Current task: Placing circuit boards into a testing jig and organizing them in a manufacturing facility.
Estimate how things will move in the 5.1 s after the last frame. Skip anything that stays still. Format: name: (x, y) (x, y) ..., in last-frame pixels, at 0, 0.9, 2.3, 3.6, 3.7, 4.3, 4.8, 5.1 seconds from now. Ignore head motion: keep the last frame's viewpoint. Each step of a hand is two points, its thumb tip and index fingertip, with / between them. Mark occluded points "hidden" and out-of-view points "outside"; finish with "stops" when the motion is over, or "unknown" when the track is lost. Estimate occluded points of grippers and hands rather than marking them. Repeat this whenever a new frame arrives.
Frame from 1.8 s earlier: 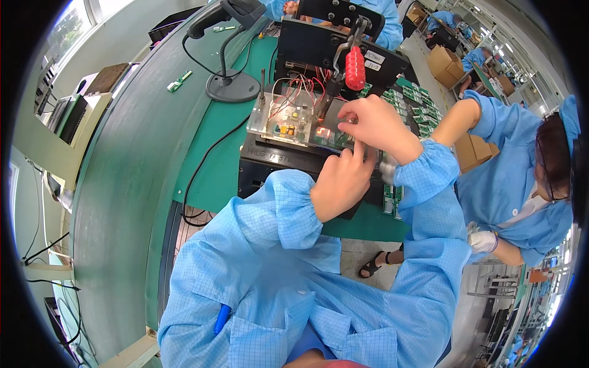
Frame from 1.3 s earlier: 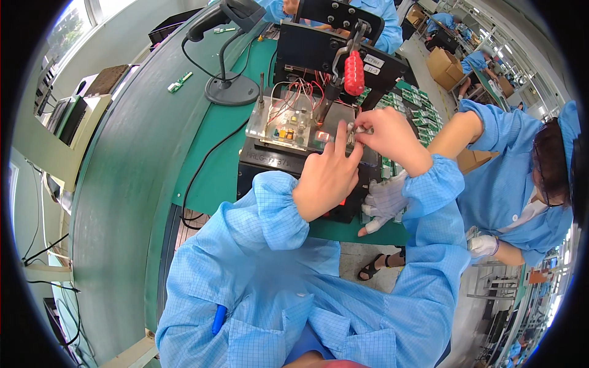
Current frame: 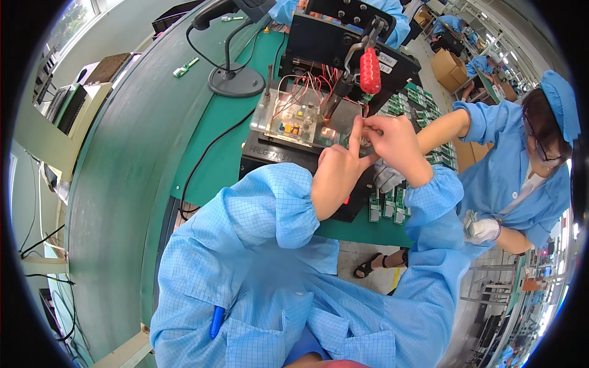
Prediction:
red-handled toggle clamp lever: (370, 72) (370, 72) (370, 72) (370, 72) (370, 72) (381, 34) (379, 1) outside
clear acrylic jig press plate: (313, 121) (313, 121) (313, 121) (313, 121) (313, 121) (325, 121) (327, 105) (328, 108)
left hand: (345, 158)/(379, 146) (350, 161)/(373, 147) (358, 174)/(385, 151) (362, 180)/(383, 154) (361, 184)/(379, 158) (288, 176)/(293, 169) (330, 151)/(330, 140) (321, 141)/(320, 129)
right hand: (368, 129)/(364, 124) (367, 129)/(368, 126) (356, 128)/(356, 124) (366, 114)/(366, 110) (379, 100)/(378, 94) (349, 23)/(358, 28) (398, 5)/(389, 10) (422, 168)/(407, 161)

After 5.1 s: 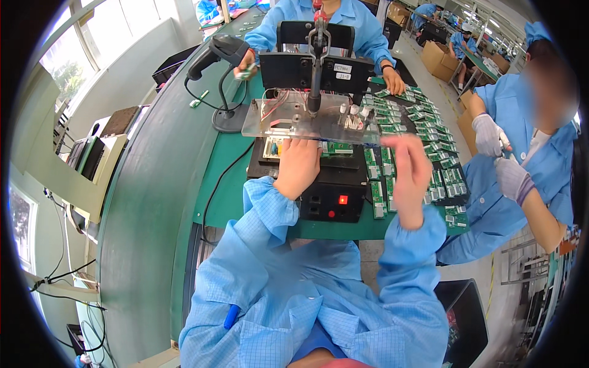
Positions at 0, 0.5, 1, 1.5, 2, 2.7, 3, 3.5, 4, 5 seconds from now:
green circuit board: (335, 148) (278, 190) (205, 157) (257, 100) (258, 91) (261, 79) (214, 113) (176, 159) stops
green circuit board: (378, 200) (378, 200) (378, 200) (378, 200) (378, 200) (382, 199) (379, 205) (328, 157) (322, 148) (340, 150)
left hand: (319, 151)/(316, 141) (267, 204)/(265, 188) (193, 160)/(198, 156) (238, 95)/(246, 91) (248, 79)/(258, 81) (240, 81)/(246, 81) (190, 124)/(192, 125) (148, 175)/(137, 166) (265, 26)/(269, 21) (305, 121)/(317, 89)
right hand: (399, 143)/(386, 142) (397, 224)/(392, 222) (387, 240)/(404, 204) (370, 249)/(396, 209) (378, 229)/(381, 212) (374, 222)/(368, 209) (379, 211)/(373, 200) (332, 162)/(328, 150) (328, 152)/(322, 140) (353, 152)/(352, 138)

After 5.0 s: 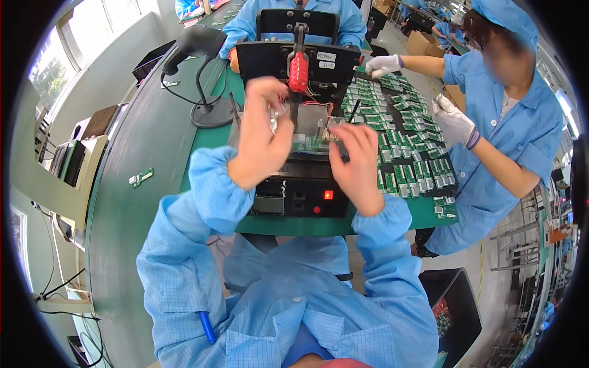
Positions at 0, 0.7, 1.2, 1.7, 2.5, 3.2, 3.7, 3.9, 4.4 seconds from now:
left hand: (282, 116)/(294, 82) (304, 133)/(314, 126) (301, 129)/(320, 122) (299, 123)/(322, 119) (302, 128)/(317, 122) (304, 130)/(311, 124) (302, 127)/(317, 118) (298, 128)/(311, 122) (303, 128)/(309, 125)
right hand: (335, 146)/(334, 132) (332, 124)/(334, 121) (329, 124)/(333, 122) (332, 126)/(335, 124) (329, 126)/(333, 123) (329, 125)/(334, 122) (341, 125)/(342, 121) (329, 124)/(332, 120) (329, 125)/(335, 123)

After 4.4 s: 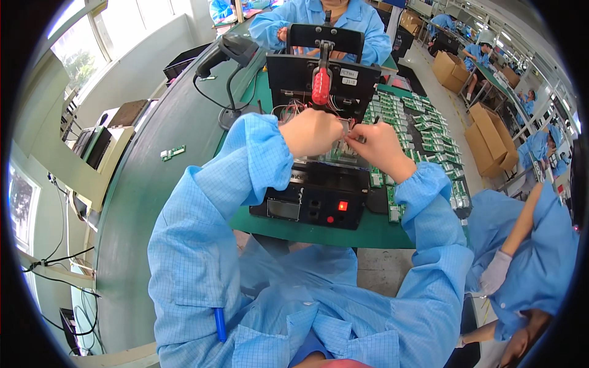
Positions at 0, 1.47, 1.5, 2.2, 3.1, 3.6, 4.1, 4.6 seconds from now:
red-handled toggle clamp lever: (321, 86) (321, 86) (321, 86) (321, 86) (321, 86) (321, 86) (321, 86) (340, 16)
clear acrylic jig press plate: (320, 153) (320, 153) (320, 153) (320, 153) (320, 153) (320, 153) (320, 153) (308, 136)
left hand: (324, 138)/(329, 136) (343, 160)/(347, 144) (346, 162)/(349, 148) (359, 173)/(359, 164) (370, 180)/(362, 165) (369, 179)/(362, 159) (363, 178)/(363, 156) (343, 198)/(347, 186)
right hand: (348, 137)/(354, 137) (354, 124)/(355, 116) (351, 125)/(352, 117) (344, 137)/(344, 132) (343, 139)/(343, 136) (343, 138)/(343, 136) (341, 139)/(342, 135) (317, 20)/(330, 11)

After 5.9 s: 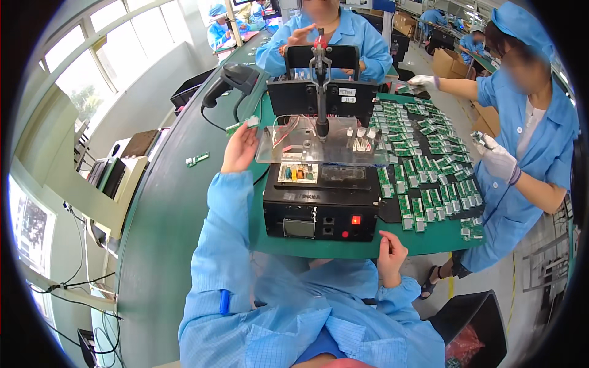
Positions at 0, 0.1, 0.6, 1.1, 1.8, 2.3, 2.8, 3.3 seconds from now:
red-handled toggle clamp lever: (321, 42) (321, 42) (321, 42) (321, 42) (321, 42) (321, 42) (320, 35) (326, 107)
clear acrylic jig press plate: (322, 144) (322, 144) (322, 144) (322, 144) (322, 144) (322, 144) (327, 144) (326, 164)
green circuit board: (242, 125) (247, 110) (251, 100) (236, 155) (182, 194) stops
green circuit board: (406, 212) (406, 212) (406, 212) (406, 212) (394, 202) (333, 179) (336, 172) (341, 175)
left hand: (242, 123)/(247, 121) (250, 108)/(255, 106) (252, 98)/(257, 97) (220, 155)/(224, 150) (172, 165)/(163, 157) (287, 48)/(292, 50) (328, 38)/(334, 41) (314, 110)/(336, 98)
right hand: (384, 238)/(381, 232) (383, 235)/(379, 231) (379, 235)/(377, 231) (403, 230)/(400, 218) (400, 210)/(393, 198) (337, 181)/(333, 171) (338, 175)/(333, 164) (334, 234)/(330, 228)

